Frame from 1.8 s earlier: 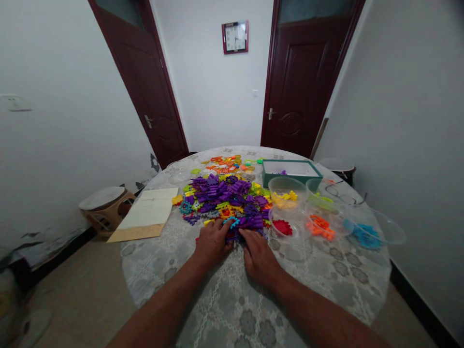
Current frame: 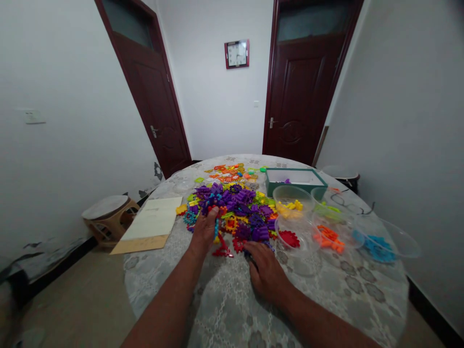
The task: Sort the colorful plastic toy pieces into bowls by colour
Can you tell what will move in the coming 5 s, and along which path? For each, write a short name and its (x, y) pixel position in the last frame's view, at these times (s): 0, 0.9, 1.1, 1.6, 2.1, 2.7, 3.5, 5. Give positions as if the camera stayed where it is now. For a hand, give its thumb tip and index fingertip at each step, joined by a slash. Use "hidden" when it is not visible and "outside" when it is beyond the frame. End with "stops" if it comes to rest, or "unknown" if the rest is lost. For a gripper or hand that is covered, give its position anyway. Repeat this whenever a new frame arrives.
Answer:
red toothed piece: (238, 245) (254, 242) (293, 224) (292, 235) stops
orange square frame piece: hidden (234, 217) (238, 219) (249, 227) (259, 235) (311, 215) hidden hidden
light blue perforated gear: hidden (228, 233) (230, 236) (238, 242) (246, 249) stops
right hand: (256, 264)/(244, 247) (266, 248)/(258, 234) (296, 233)/(292, 219) (289, 233)/(284, 221) (269, 241)/(263, 228) (320, 225)/(321, 212) (337, 222)/(331, 212) (343, 221)/(345, 212)

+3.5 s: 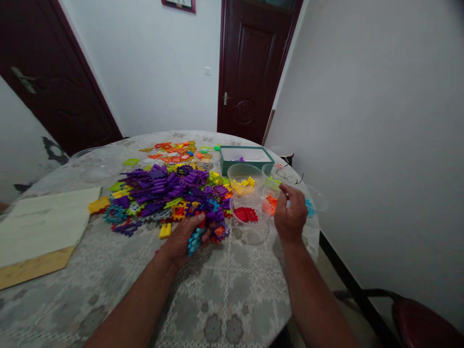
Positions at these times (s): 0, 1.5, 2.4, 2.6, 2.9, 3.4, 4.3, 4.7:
small purple block: hidden (282, 192) (279, 191) (271, 190) (254, 192) (231, 161) (231, 161) hidden
blue gear ring: (215, 205) (210, 205) (214, 209) (214, 208) (211, 208) (208, 207) (224, 206) (275, 195)
left hand: (207, 215)/(212, 226) (207, 215)/(209, 214) (214, 217)/(211, 225) (213, 213)/(210, 224) stops
right hand: (283, 196)/(279, 187) (286, 194)/(287, 185) (285, 194)/(282, 186) (277, 194)/(275, 186) (260, 191)/(255, 185) (240, 165)/(235, 162) (229, 203)/(226, 201) (282, 198)/(280, 190)

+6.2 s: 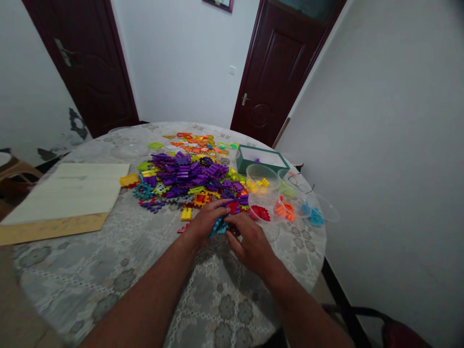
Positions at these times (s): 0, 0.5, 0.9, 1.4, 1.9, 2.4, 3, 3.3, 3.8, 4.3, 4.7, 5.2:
light blue perforated gear: (223, 227) (252, 209) (283, 211) (333, 203) hidden hidden hidden hidden hidden hidden hidden hidden
purple toothed piece: hidden hidden hidden hidden (224, 204) (231, 207) (255, 181) (258, 161) hidden hidden hidden hidden
small red block: (233, 207) (228, 206) (227, 205) (226, 206) (227, 208) (232, 216) (230, 206) (229, 204) (236, 213) (252, 212) (266, 211) (266, 211)
solid blue gear: (216, 226) (214, 225) (214, 223) (215, 225) (214, 226) (218, 232) (216, 225) (215, 225) (219, 229) (218, 218) (228, 212) (262, 194)
blue square frame piece: hidden hidden hidden hidden hidden hidden hidden hidden hidden (216, 222) (220, 214) (224, 205)
left hand: (232, 211)/(234, 201) (230, 208)/(228, 210) (231, 208)/(225, 209) (232, 208)/(227, 207) (234, 210)/(230, 211) (237, 218)/(240, 209) (233, 208)/(233, 207) (232, 206)/(232, 206) (237, 209)/(235, 214) (221, 194)/(226, 205) (223, 199)/(228, 202) (225, 200)/(223, 195)
right hand: (228, 233)/(222, 225) (257, 210)/(257, 218) (289, 214)/(287, 216) (340, 207)/(339, 200) (322, 208)/(314, 201) (241, 213)/(234, 203) (260, 180)/(257, 174) (265, 166)/(263, 157) (239, 216)/(234, 210) (243, 215)/(240, 201) (235, 217)/(233, 203) (268, 203)/(268, 190)

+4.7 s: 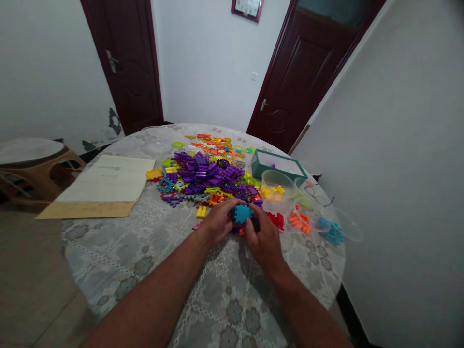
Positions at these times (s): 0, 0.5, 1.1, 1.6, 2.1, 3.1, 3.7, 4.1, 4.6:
solid blue gear: (242, 215) (278, 201) (343, 207) hidden hidden hidden hidden hidden hidden
blue square frame piece: (234, 215) (239, 206) (241, 208) (246, 214) (270, 225) hidden hidden hidden hidden
left hand: (239, 201)/(243, 205) (240, 202)/(239, 197) (245, 204)/(241, 198) (249, 209)/(245, 204) (257, 222)/(253, 219) (220, 201)/(219, 192) (218, 238)/(211, 204) (223, 233)/(215, 202) (225, 238)/(220, 204)
right hand: (249, 221)/(248, 206) (284, 210)/(285, 197) (347, 212)/(348, 202) (342, 222)/(333, 214) (284, 226)/(279, 218) (250, 244)/(249, 225) (231, 232)/(219, 217) (232, 213)/(236, 200) (230, 216)/(232, 205)

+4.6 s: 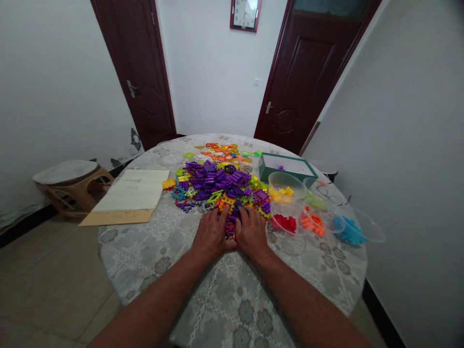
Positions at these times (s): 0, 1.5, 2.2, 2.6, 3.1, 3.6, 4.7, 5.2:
purple square frame piece: hidden (240, 240) (232, 256) stops
red perforated square piece: hidden (235, 210) (266, 240) stops
small bunch of purple pieces: hidden hidden hidden hidden (239, 221) (249, 219) (265, 212) (279, 166)
orange perforated gear: hidden hidden hidden (232, 226) (234, 217) (229, 212) (229, 220) (233, 225)
handful of purple pieces: (231, 224) (237, 208) (229, 205) (227, 204) (228, 212) (221, 211) (226, 206) (233, 215)
left hand: (235, 240)/(228, 207) (244, 207)/(236, 201) (232, 201)/(228, 197) (232, 203)/(228, 196) (232, 202)/(229, 197) (229, 200)/(224, 195) (236, 206)/(232, 199) (240, 212)/(239, 204)
right hand: (239, 219)/(240, 208) (254, 208)/(241, 205) (239, 214)/(233, 203) (239, 214)/(238, 199) (242, 214)/(240, 201) (256, 205)/(250, 201) (264, 214)/(254, 203) (286, 164)/(283, 158)

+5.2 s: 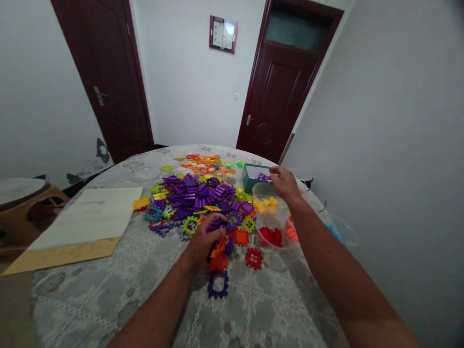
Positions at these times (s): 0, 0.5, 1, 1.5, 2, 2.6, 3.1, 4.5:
flat purple toothed piece: (216, 225) (239, 224) (271, 167) hidden hidden hidden hidden hidden
orange perforated gear: (219, 248) (221, 250) (220, 240) (223, 230) (291, 213) hidden hidden hidden
left hand: (226, 232)/(225, 223) (228, 234)/(229, 220) (221, 227)/(222, 217) (223, 225)/(220, 213) (225, 219)/(228, 220) (216, 213)/(230, 222) (217, 213)/(232, 226) (210, 214)/(218, 215)
right hand: (269, 176)/(266, 170) (241, 222)/(236, 213) (267, 175)/(268, 162) (228, 248)/(220, 243) (303, 217)/(298, 213) (234, 245)/(224, 233) (237, 237)/(237, 231) (229, 241)/(223, 229)

